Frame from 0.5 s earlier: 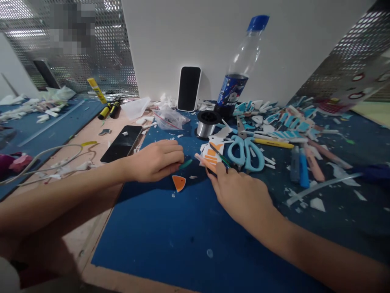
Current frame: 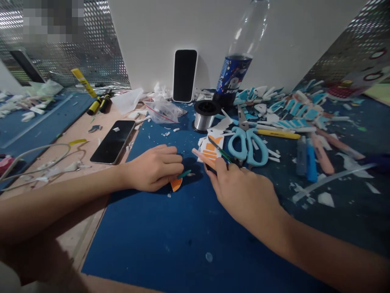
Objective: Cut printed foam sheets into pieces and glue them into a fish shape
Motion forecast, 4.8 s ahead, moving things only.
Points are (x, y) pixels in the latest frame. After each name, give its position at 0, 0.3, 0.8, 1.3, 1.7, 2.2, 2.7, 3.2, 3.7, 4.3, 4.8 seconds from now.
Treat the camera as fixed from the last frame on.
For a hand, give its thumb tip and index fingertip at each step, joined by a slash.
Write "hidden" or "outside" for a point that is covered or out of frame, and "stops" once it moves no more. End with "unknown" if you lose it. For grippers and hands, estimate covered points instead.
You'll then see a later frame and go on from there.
orange foam fish-head piece: (176, 184) (176, 184) (176, 184) (176, 184) (176, 184) (176, 184) (176, 184) (188, 180) (197, 168) (185, 176) (187, 190)
left hand: (179, 172)/(171, 179) (180, 175)/(174, 179) (180, 174)/(172, 181) (173, 175)/(170, 184) (173, 173)/(171, 183) (183, 167)/(172, 176) (188, 159)/(174, 171) (171, 146)/(163, 160) (175, 162)/(167, 175) (182, 188)/(179, 198) (183, 185)/(184, 194)
right hand: (212, 169)/(221, 169) (212, 169)/(220, 168) (213, 171)/(227, 175) (214, 171)/(224, 174) (212, 172)/(224, 173) (209, 176)/(217, 153) (177, 207)/(192, 168) (186, 184)/(181, 179) (202, 155)/(196, 162) (187, 172)/(178, 163) (180, 205)/(175, 193)

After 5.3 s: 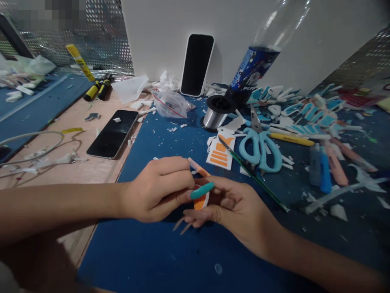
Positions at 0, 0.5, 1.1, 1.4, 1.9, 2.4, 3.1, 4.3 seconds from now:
orange foam fish-head piece: (200, 200) (200, 200) (200, 201) (201, 201) (201, 204) (200, 205) (207, 191) (210, 181)
left hand: (196, 188)/(188, 199) (200, 188)/(191, 200) (204, 189)/(184, 198) (207, 195)/(201, 172) (203, 202)/(234, 193) (200, 199)/(235, 194) (199, 191)/(230, 171) (203, 191)/(223, 166)
right hand: (190, 209)/(186, 194) (191, 204)/(185, 206) (193, 201)/(180, 218) (194, 204)/(177, 211) (195, 207)/(175, 216) (196, 206)/(168, 210) (203, 197)/(181, 194) (207, 189)/(213, 187)

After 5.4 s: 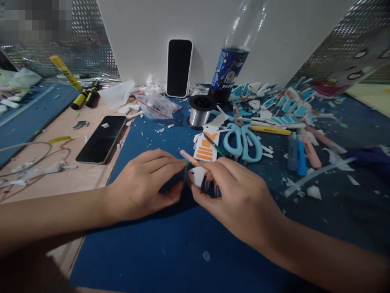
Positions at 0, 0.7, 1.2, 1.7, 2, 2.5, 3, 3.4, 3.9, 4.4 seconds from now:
orange foam fish-head piece: (197, 176) (194, 176) (193, 169) (179, 167) (189, 207) (183, 182) (180, 182) (180, 184) (188, 180) (183, 172)
left hand: (181, 179)/(188, 169) (177, 170)/(181, 163) (189, 193)/(186, 135) (180, 177)/(185, 155) (194, 212)/(190, 197) (189, 189)/(180, 177) (188, 185)/(179, 180) (187, 186)/(177, 188) (187, 184)/(176, 185) (179, 174)/(178, 172)
right hand: (200, 178)/(194, 166) (194, 179)/(191, 159) (198, 162)/(180, 166) (194, 164)/(183, 175) (209, 151)/(211, 150) (192, 178)/(187, 172) (186, 186)/(183, 173) (187, 189)/(184, 173) (193, 184)/(183, 171) (189, 174)/(183, 164)

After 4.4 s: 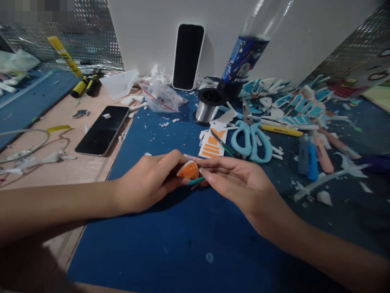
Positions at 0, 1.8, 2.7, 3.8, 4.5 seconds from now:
orange foam fish-head piece: (189, 170) (183, 184) stops
orange highlighter pen: (201, 160) (237, 140) (226, 157) (219, 163) (208, 161)
translucent highlighter cap: (189, 157) (167, 149) (192, 244) (191, 241) (191, 237)
left hand: (185, 171)/(183, 170) (168, 171)/(173, 168) (182, 242)/(180, 231) (195, 272)/(178, 229) (199, 272)/(180, 226)
right hand: (197, 173)/(190, 161) (245, 166)/(213, 143) (197, 164)/(196, 171) (192, 175)/(195, 182) (183, 170)/(182, 182)

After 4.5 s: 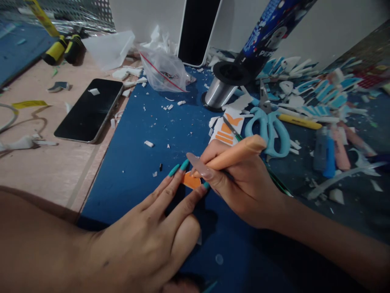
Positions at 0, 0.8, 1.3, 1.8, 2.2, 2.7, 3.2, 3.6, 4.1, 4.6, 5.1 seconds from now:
orange highlighter pen: (230, 157) (255, 160) (253, 156) (254, 156) (254, 154) (254, 155) (265, 152) (255, 155) (255, 160) (250, 164) (249, 166)
translucent highlighter cap: (199, 238) (199, 245) (197, 252) hidden hidden hidden hidden hidden hidden hidden hidden
left hand: (210, 281)/(186, 226) (201, 270)/(183, 233) (197, 271)/(181, 239) (181, 232)/(178, 236) (181, 233)/(179, 236) (178, 230)/(180, 234) (184, 234)/(178, 234) (187, 234)/(180, 235) (187, 235)/(180, 235) stops
right hand: (196, 166)/(195, 181) (213, 166)/(210, 180) (214, 164)/(208, 174) (215, 162)/(221, 182) (216, 162)/(220, 180) (217, 165)/(226, 183) (223, 159)/(223, 177) (212, 161)/(215, 176) (208, 167)/(215, 183) (205, 167)/(207, 183) (204, 172)/(207, 186)

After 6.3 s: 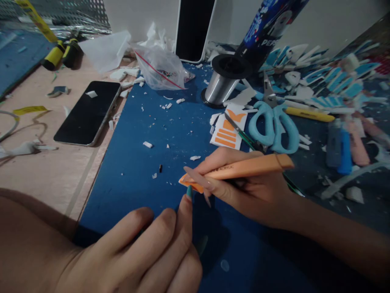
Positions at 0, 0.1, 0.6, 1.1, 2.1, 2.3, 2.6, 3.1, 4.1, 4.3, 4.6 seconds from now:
orange highlighter pen: (241, 169) (243, 165) (239, 171) (269, 148) (266, 155) (265, 156) (275, 155) (260, 172) (290, 152) (311, 153) (305, 151)
translucent highlighter cap: hidden hidden hidden hidden hidden hidden (192, 248) (189, 237) (186, 237) (182, 194) (183, 194)
left hand: (188, 254)/(180, 247) (185, 245)/(180, 245) (185, 246)/(179, 246) (185, 254)/(177, 246) (182, 241)/(176, 238) (185, 241)/(176, 237) (183, 238)/(179, 232) (180, 228)/(177, 222) (180, 222)/(178, 214) (186, 210)/(180, 198) (183, 198)/(181, 197)
right hand: (197, 179)/(196, 195) (197, 173)/(196, 188) (194, 183)/(195, 195) (221, 155)/(219, 168) (219, 160)/(225, 180) (217, 161)/(225, 183) (223, 159)/(228, 179) (212, 184)/(226, 205) (241, 152)/(240, 171) (257, 147)/(249, 165) (260, 145)/(255, 160)

